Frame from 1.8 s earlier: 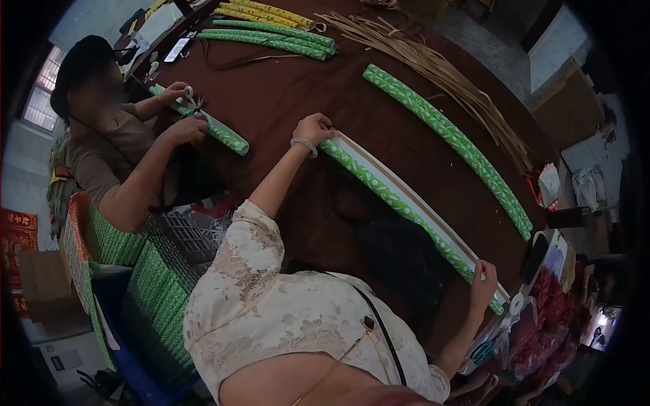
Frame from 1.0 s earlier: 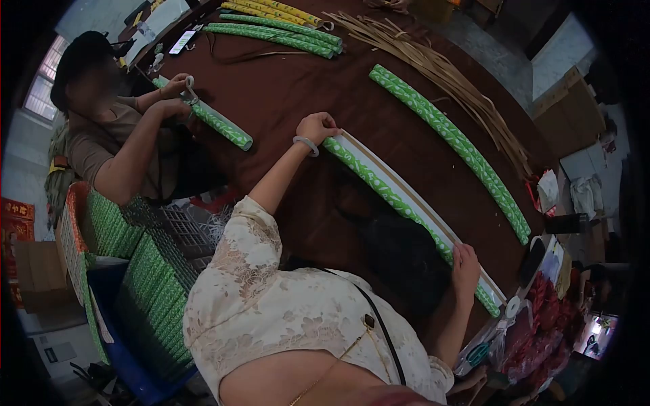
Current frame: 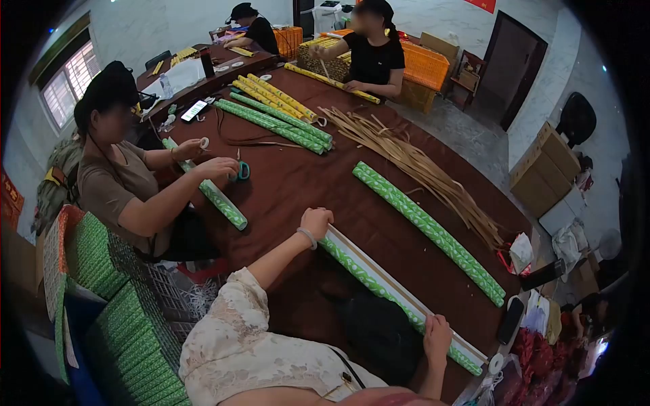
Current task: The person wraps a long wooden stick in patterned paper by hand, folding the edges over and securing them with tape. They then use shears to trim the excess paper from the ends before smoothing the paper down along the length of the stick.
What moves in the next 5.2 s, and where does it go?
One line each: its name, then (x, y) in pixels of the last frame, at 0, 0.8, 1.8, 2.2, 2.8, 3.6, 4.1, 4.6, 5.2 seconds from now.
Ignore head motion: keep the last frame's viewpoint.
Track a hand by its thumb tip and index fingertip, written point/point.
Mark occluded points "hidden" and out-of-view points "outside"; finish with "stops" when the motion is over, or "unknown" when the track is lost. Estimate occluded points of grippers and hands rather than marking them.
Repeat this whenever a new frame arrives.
left hand: (326, 224)/(330, 223) (348, 240)/(332, 229) (349, 246)/(332, 230) stops
right hand: (430, 319)/(429, 320) (431, 316)/(430, 317) (411, 299)/(413, 297) (405, 294)/(408, 292) (401, 293)/(406, 288) (404, 292)/(407, 292) stops

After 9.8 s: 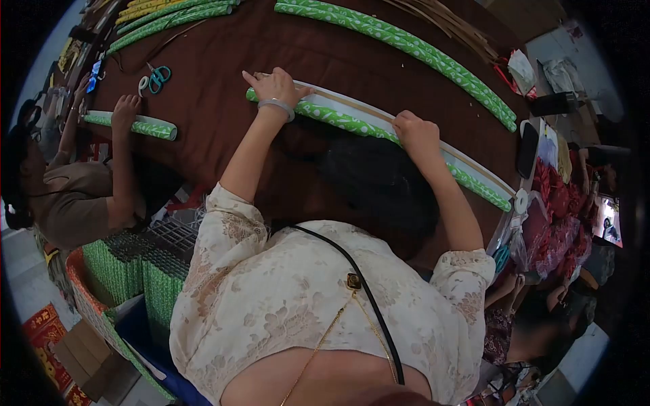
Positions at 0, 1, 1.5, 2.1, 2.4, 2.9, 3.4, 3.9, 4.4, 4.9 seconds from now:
green patterned paper roll: (389, 134) (377, 130) (378, 130) (387, 129) (387, 129) (386, 130) (386, 131) (368, 127) (341, 120) (340, 119)
long thin brown strip: (392, 120) (381, 116) (385, 117) (389, 116) (389, 118) (389, 117) (388, 116) (370, 111) (347, 104) (343, 104)
left hand: (311, 92)/(276, 78) (321, 96)/(280, 78) (326, 98)/(276, 78) (341, 103)/(318, 82) (356, 108)/(337, 95) (360, 107)/(343, 90) (247, 77)/(239, 70) (256, 80)/(251, 70) (260, 81)/(258, 72) (260, 79)/(259, 72)
right hand: (395, 124)/(398, 125) (393, 125)/(395, 122) (393, 128)/(395, 125) (395, 126)/(395, 122) (395, 126)/(394, 123) (395, 125)/(395, 124) (395, 124)/(396, 123) (303, 78)/(307, 76) (261, 77)/(275, 72) (270, 76)/(278, 75)

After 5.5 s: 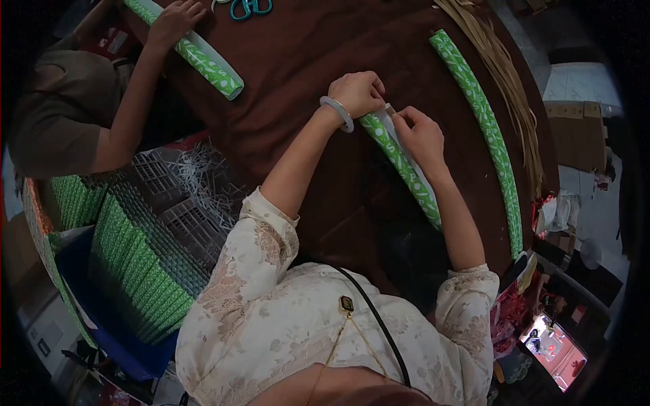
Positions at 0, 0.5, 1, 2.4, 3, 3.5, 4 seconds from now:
left hand: (379, 104)/(377, 94) (379, 103)/(376, 94) (378, 104)/(376, 94) (374, 96)/(378, 88) (397, 116)/(401, 109) (388, 111)/(389, 105) (395, 113)/(393, 104)
right hand: (396, 116)/(400, 119) (401, 124)/(403, 126) (404, 124)/(405, 127) (402, 131)/(405, 121) (410, 128)/(408, 119) (405, 129)/(404, 117) (405, 128)/(402, 118)

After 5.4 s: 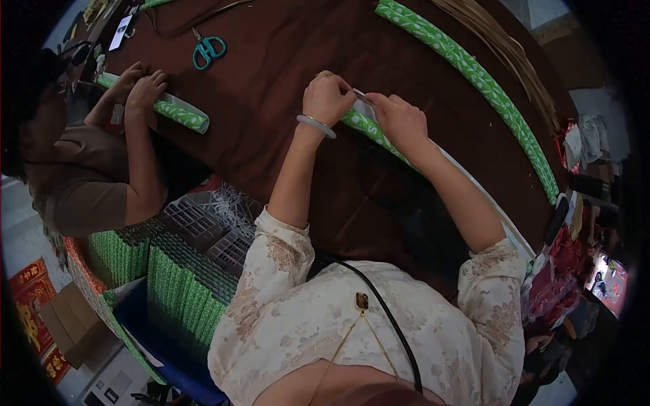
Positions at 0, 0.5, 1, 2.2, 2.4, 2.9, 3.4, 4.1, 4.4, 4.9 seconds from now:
green patterned paper roll: (431, 175) (430, 175) (431, 174) (427, 175) (430, 176) (433, 176) (442, 179) (463, 190) (471, 204) (477, 211)
long thin brown strip: (442, 159) (442, 160) (441, 159) (438, 157) (442, 159) (444, 160) (451, 163) (471, 181) (479, 194) (485, 199)
left hand: (350, 93)/(345, 90) (350, 90)/(342, 88) (348, 90)/(342, 90) (346, 90)/(340, 89) (346, 91)/(340, 90) (347, 90)/(341, 90) (344, 88)/(338, 86) (361, 86)/(356, 81) (448, 155)/(446, 149) (471, 185)/(472, 179)
right hand: (377, 107)/(371, 97) (376, 107)/(371, 97) (378, 107)/(370, 100) (376, 113)/(364, 101) (378, 117)/(367, 106) (386, 129)/(378, 120) (423, 149)/(410, 138) (503, 314)/(507, 304) (508, 291)/(512, 283) (505, 257)/(508, 252)

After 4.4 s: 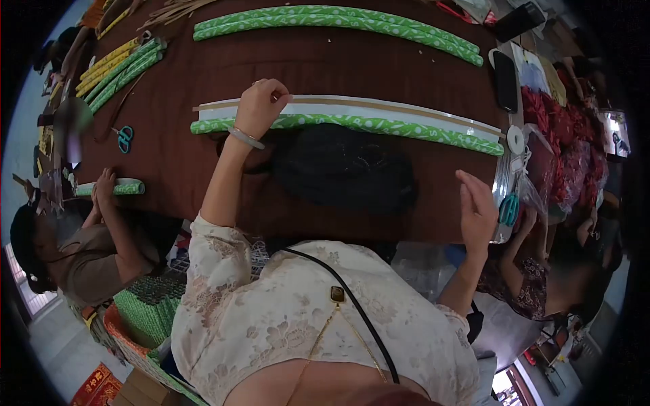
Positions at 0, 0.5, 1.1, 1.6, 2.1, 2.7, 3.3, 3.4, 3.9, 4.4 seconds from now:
green patterned paper roll: (352, 119) (373, 122) (379, 120) (389, 123) (398, 124) (365, 120) (355, 120) stops
long thin brown strip: (353, 105) (374, 106) (380, 104) (390, 107) (400, 107) (366, 102) (356, 104) stops
left hand: (287, 95)/(282, 92) (343, 103)/(340, 97) (343, 100)/(341, 94) (347, 101)/(343, 96) (343, 101)/(340, 95) (343, 102)/(340, 93) (336, 103)/(349, 97) stops
right hand: (466, 185)/(464, 172) (437, 148)/(436, 140) (384, 131)/(386, 111) (397, 133)/(403, 113) (486, 144)/(485, 135) (418, 113)/(415, 102) (392, 110)/(379, 98) (393, 109)/(380, 97) (390, 110)/(376, 92) (389, 108)/(376, 91)

